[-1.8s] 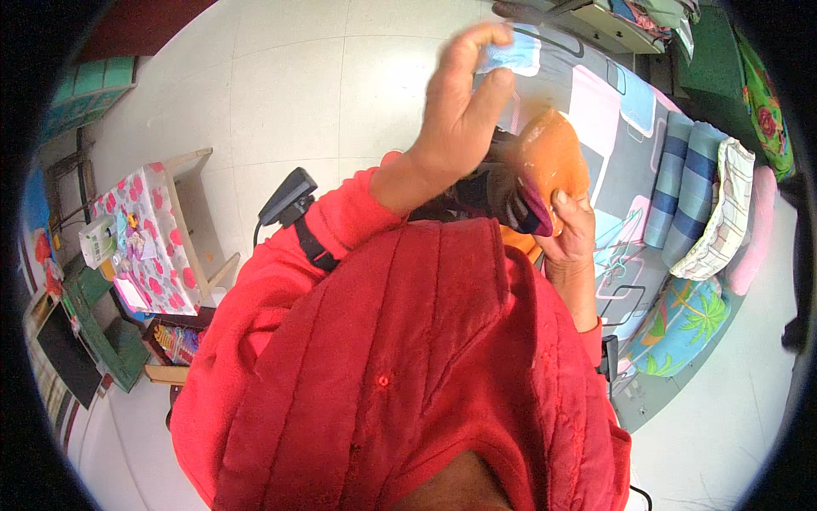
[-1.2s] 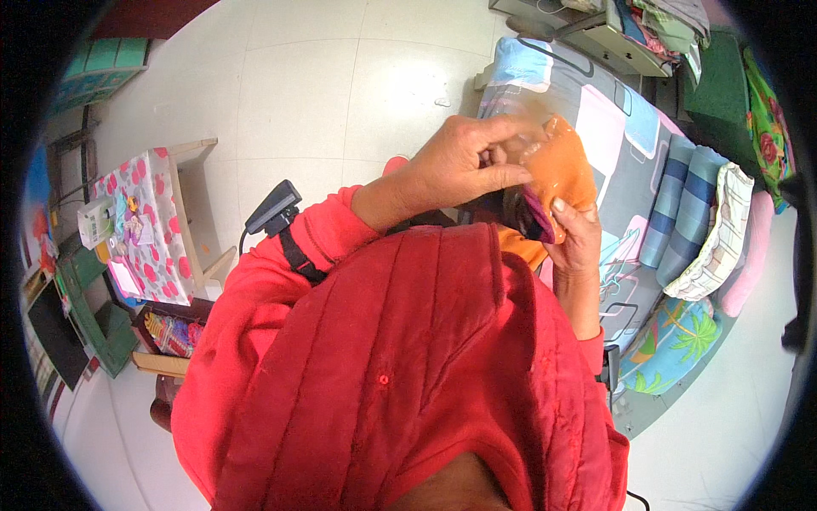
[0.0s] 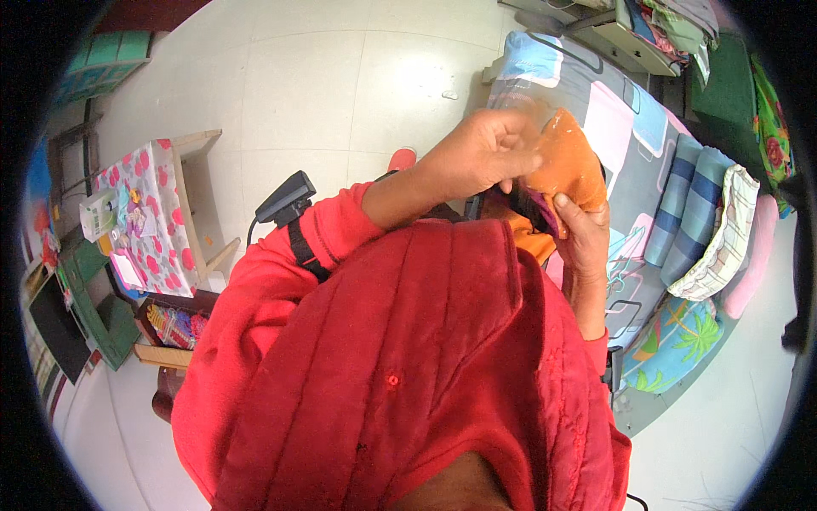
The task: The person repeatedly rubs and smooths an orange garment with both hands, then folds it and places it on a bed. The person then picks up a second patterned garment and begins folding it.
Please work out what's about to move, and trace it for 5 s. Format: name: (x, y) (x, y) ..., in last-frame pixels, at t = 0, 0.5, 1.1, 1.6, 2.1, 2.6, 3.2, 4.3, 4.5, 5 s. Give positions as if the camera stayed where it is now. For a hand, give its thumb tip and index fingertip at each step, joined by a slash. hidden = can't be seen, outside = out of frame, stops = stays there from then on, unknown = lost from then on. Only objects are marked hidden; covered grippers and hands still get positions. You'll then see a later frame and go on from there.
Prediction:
orange-lined plaid garment: (551, 185) (550, 183) (545, 178) (547, 182) (547, 183) (546, 189) (564, 205) (591, 239) (581, 235) (563, 237)
left hand: (534, 160)/(536, 158) (514, 158)/(526, 151) (500, 112)/(504, 108) (493, 84)/(497, 78) (501, 117)/(516, 108) (464, 78)/(477, 60) (490, 65)/(536, 76) (567, 206)/(579, 157) (593, 228)/(599, 206) (562, 175)/(577, 194)
right hand: (557, 197)/(562, 157) (556, 196)/(564, 158) (553, 199)/(557, 161) (559, 212)/(559, 180) (560, 211)/(561, 182) (566, 222)/(567, 190) (613, 194)/(628, 177) (646, 257)/(640, 220) (634, 250)/(617, 219) (632, 230)/(606, 206)

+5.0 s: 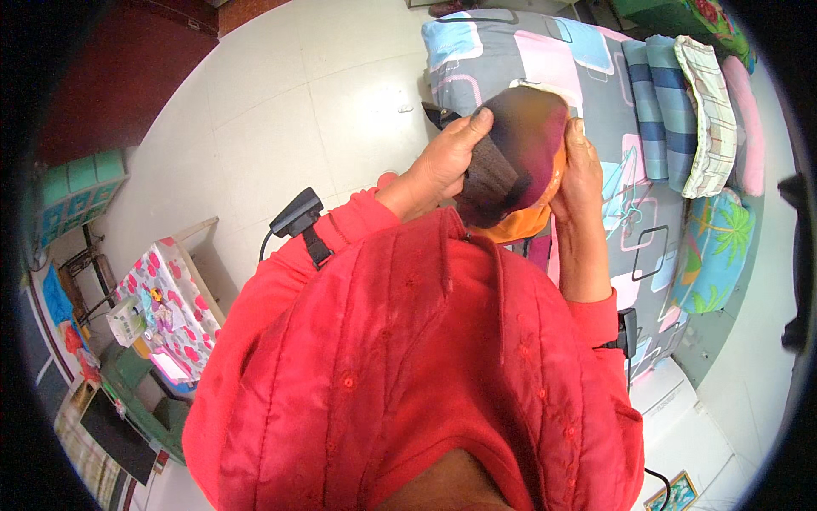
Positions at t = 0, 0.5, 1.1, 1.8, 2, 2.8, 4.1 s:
orange-lined plaid garment: (516, 164) (496, 154) (483, 147) (469, 137) (452, 130) (460, 97) (438, 110)
left hand: (481, 107)/(512, 120) (449, 100)/(484, 111) (463, 101)/(474, 91) (427, 86)/(446, 81) (432, 87)/(451, 80) (440, 117)/(450, 98) (410, 90)/(435, 95)
right hand: (576, 121)/(541, 114) (586, 98)/(569, 98) (499, 127)/(511, 127) (554, 65)/(550, 61) (471, 96)/(479, 88) (426, 112)/(422, 96) (428, 38)/(425, 32)

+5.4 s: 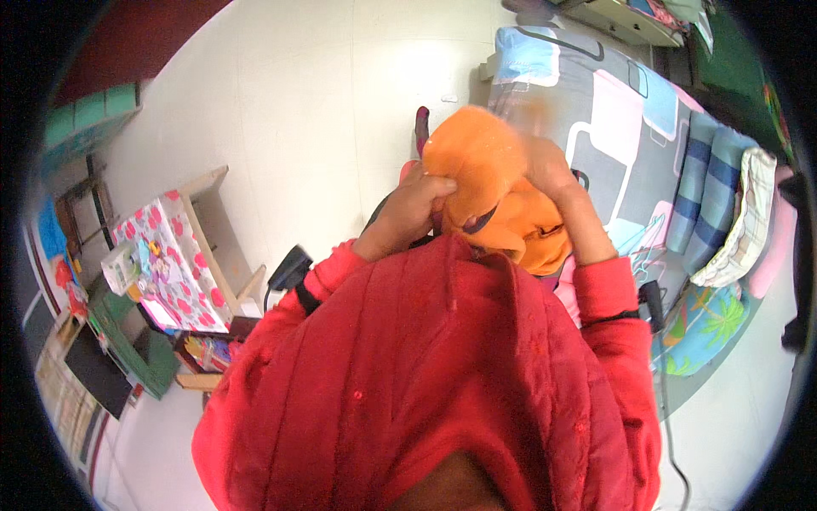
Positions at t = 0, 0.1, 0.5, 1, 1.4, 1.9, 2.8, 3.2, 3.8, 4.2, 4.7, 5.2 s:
orange-lined plaid garment: (493, 185) (492, 184) (485, 193) (479, 192) (489, 201) (481, 204) (480, 215) (474, 218) (472, 179) (540, 188) (599, 220) (591, 264)
left hand: (452, 178)/(468, 148) (445, 181)/(464, 154) (457, 168)/(474, 149) (445, 158)/(468, 147) (443, 202)/(451, 203) (423, 233)/(427, 237) (431, 211)/(444, 218) (417, 221)/(427, 232) (421, 152)/(445, 151) (548, 180)/(537, 131) (591, 188)/(610, 148) (604, 205)/(609, 195)
right hand: (499, 148)/(505, 145) (514, 142)/(510, 146) (497, 166)/(505, 154) (528, 144)/(508, 138) (574, 134)/(577, 128) (461, 130)/(462, 119) (506, 190)/(501, 189) (523, 56)/(531, 41) (481, 209)/(480, 152) (550, 190)/(559, 164) (622, 216)/(630, 201) (645, 243)/(631, 217)

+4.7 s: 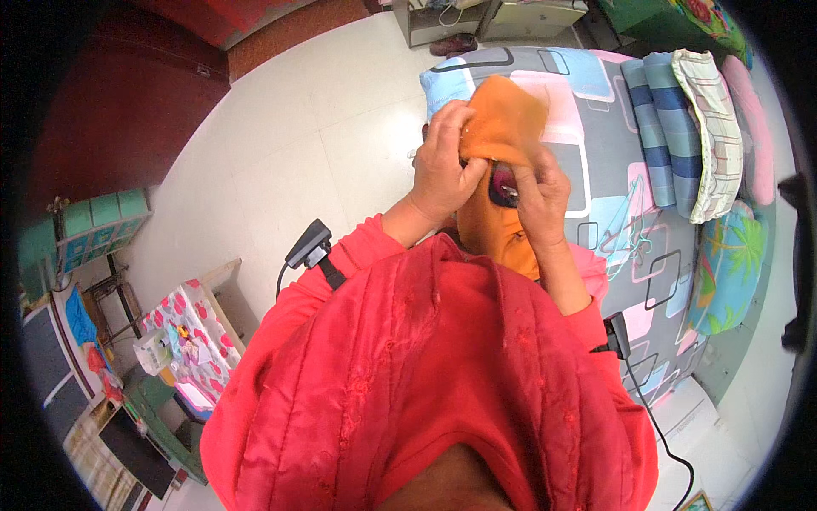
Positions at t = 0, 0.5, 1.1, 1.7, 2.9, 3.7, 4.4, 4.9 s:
orange-lined plaid garment: (498, 172) (514, 214) (517, 222) (499, 213) (470, 211) (499, 212) (655, 258) (592, 205)
left hand: (479, 151)/(465, 110) (496, 158)/(500, 150) (502, 172)/(515, 171) (483, 133)/(496, 129) (431, 172)/(445, 141) (432, 16)/(454, 24) unknown
right hand: (519, 160)/(520, 144) (549, 169)/(529, 157) (545, 186)/(528, 167) (524, 240)/(537, 178) (498, 94)/(489, 90) (485, 265)/(500, 243) (713, 321)/(724, 307) (556, 262)/(561, 255)

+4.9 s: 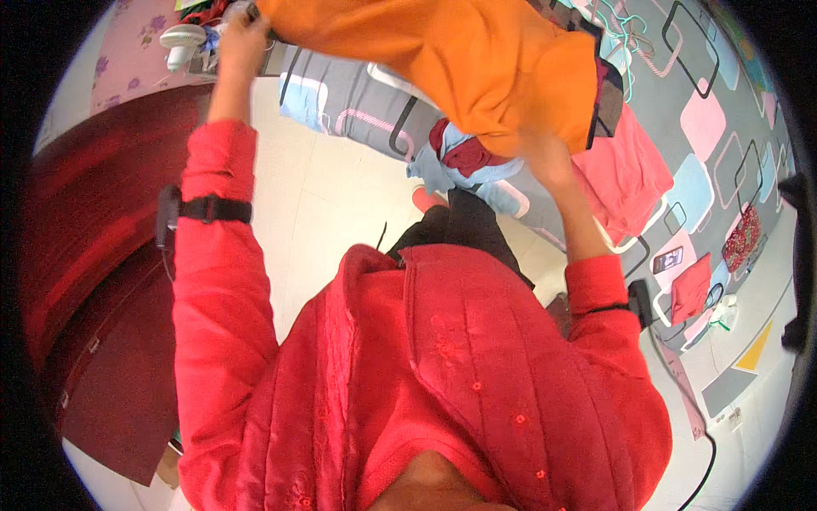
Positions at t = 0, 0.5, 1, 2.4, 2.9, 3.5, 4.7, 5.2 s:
orange-lined plaid garment: (479, 61) (470, 65) (458, 43) (411, 53) (400, 39) (411, 44) (395, 32) (386, 41)
left hand: (266, 14)/(261, 12) (456, 141)/(456, 116) (486, 79)/(495, 78) (361, 73)/(377, 64) (323, 62)/(329, 56) (350, 82)/(352, 67) (384, 73)/(402, 46) (457, 99)/(459, 77)
right hand: (523, 148)/(526, 133) (556, 132)/(559, 128) (541, 80)/(540, 70) (439, 80)/(446, 62) (449, 38)/(443, 35) (433, 55)/(431, 38) (397, 106)/(389, 105) (389, 126)/(379, 115)

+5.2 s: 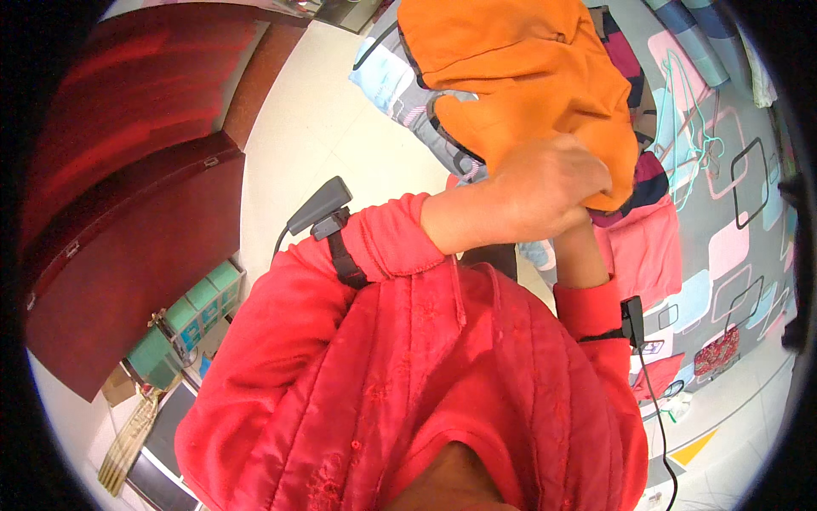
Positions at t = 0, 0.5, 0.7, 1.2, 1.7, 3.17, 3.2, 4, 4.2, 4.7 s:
orange-lined plaid garment: (536, 92) (539, 99) (519, 99) (499, 95) (459, 96) (431, 97) (431, 96) (427, 100) (426, 100) (419, 108)
left hand: (581, 202)/(596, 185) (518, 69)/(525, 56) (409, 31)/(423, 23) (410, 131)/(388, 123) (435, 178)/(411, 153) (363, 153)/(379, 143) (364, 153)/(380, 144) (359, 150)/(379, 139) (358, 154)/(380, 142) (346, 164)/(361, 144)
right hand: (492, 174)/(484, 153) (476, 195)/(466, 164) (485, 180)/(479, 156) (457, 167)/(463, 146) (423, 188)/(423, 174) (398, 159)/(402, 150) (397, 160)/(402, 151) (403, 150)/(401, 147) (399, 139)/(403, 146) (380, 140)/(381, 117)

